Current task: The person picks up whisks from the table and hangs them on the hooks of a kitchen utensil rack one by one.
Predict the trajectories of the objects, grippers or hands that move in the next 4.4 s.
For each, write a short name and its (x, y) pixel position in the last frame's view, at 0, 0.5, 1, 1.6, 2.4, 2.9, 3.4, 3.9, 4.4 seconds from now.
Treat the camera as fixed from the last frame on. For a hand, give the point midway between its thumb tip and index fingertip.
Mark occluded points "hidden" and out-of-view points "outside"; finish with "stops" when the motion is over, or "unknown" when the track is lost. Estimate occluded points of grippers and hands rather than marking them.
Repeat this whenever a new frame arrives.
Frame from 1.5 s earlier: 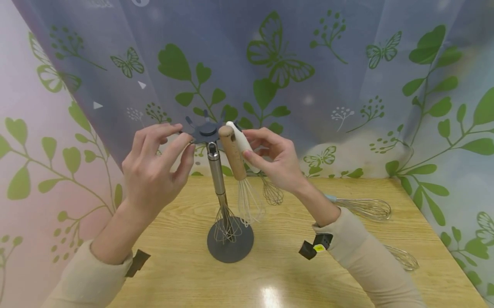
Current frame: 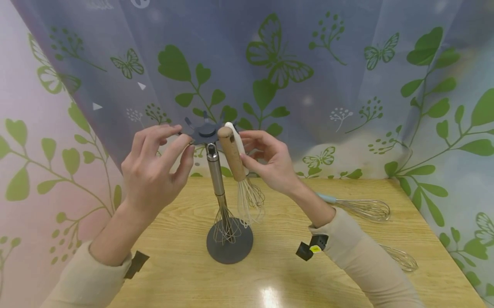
white-handled whisk: (245, 164) (244, 164) (244, 166) (245, 166) (245, 166) (245, 166) (247, 166) (249, 169) (252, 172)
right hand: (241, 146) (240, 147) (241, 144) (242, 133) (236, 129) (238, 128) (240, 128) (243, 128) (246, 130)

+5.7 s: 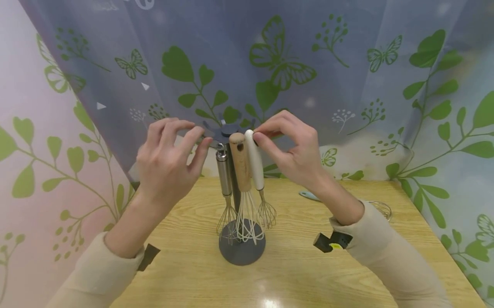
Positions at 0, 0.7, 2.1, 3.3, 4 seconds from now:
white-handled whisk: (259, 180) (263, 185) (265, 188) stops
left hand: (206, 136) (212, 134) (213, 143) (219, 147) (219, 147)
right hand: (255, 138) (259, 141) (261, 144) (270, 150) (290, 166)

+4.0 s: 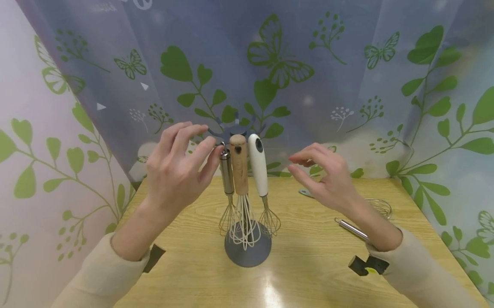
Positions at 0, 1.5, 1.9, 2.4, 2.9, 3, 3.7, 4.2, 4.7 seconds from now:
small steel whisk: (361, 235) (361, 235) (361, 235) (361, 235) (361, 235) (361, 235) (361, 235) (361, 235) (373, 241)
right hand: (287, 164) (329, 193) (335, 199) (340, 203) (342, 206) (342, 207) (346, 214) (345, 220) (345, 223)

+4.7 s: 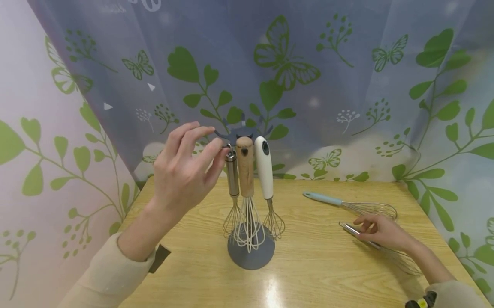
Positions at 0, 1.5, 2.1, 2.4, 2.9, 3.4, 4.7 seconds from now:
small steel whisk: (379, 246) (377, 246) (377, 242) (376, 241) (371, 236) (365, 232) (342, 219)
right hand: (349, 226) (345, 228) (346, 225) (345, 221) (343, 216) (339, 211) (322, 199)

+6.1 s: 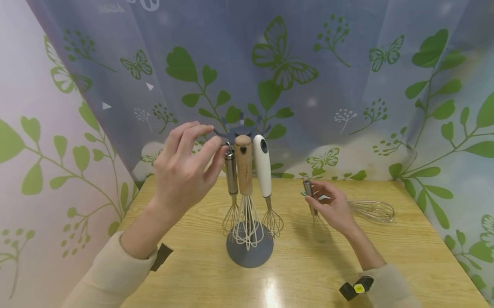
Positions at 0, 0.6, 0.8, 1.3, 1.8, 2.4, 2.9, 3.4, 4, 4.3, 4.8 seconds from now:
small steel whisk: (314, 210) (309, 208) (306, 207) (304, 203) (301, 201) (298, 197) (297, 188) (296, 181) (295, 175) (294, 172) (291, 167)
right hand: (305, 188) (302, 188) (301, 187) (298, 185) (296, 184) (292, 179) (291, 172) (289, 165) (288, 160) (286, 157) (283, 150)

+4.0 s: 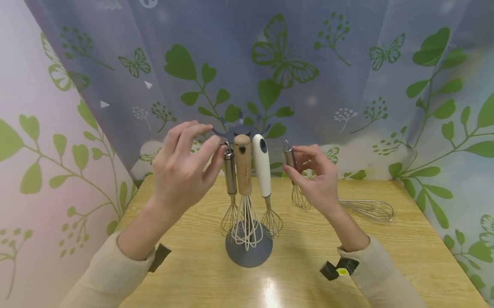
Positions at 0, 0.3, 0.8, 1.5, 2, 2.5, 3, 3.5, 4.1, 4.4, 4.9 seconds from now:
small steel whisk: (294, 175) (293, 171) (290, 167) (288, 161) (285, 159) (282, 162) (280, 164) (276, 166) (272, 168) (270, 169) (267, 170)
right hand: (287, 160) (285, 157) (282, 150) (280, 145) (277, 144) (274, 147) (272, 149) (271, 152) (269, 156) stops

